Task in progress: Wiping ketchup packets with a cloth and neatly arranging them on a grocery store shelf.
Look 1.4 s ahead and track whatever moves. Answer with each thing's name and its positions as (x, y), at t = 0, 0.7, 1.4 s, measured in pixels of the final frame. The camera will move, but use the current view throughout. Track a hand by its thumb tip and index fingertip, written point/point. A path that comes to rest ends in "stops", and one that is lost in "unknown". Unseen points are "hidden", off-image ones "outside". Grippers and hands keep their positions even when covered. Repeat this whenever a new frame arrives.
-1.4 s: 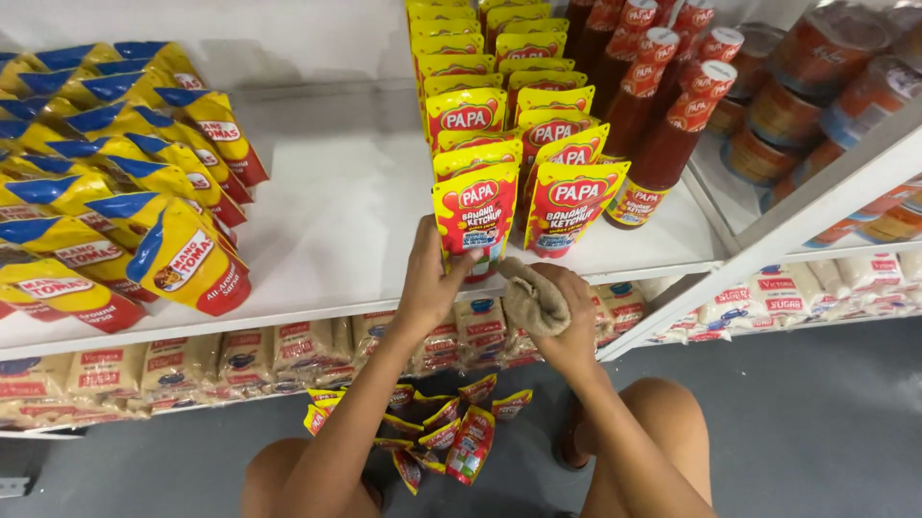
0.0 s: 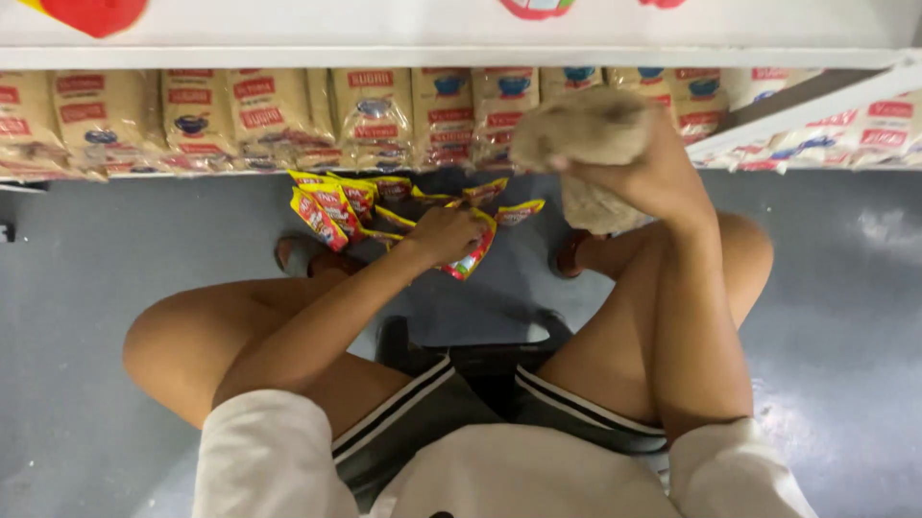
beige cloth: (583, 144) (538, 196) (487, 184)
red and yellow banana ketchup pouch: (519, 211) (490, 191) (457, 169)
left hand: (474, 240)/(482, 226) (505, 239)/(505, 227) (446, 159)/(469, 169)
right hand: (568, 165)/(586, 116) (528, 216)/(522, 160) (507, 145)/(484, 133)

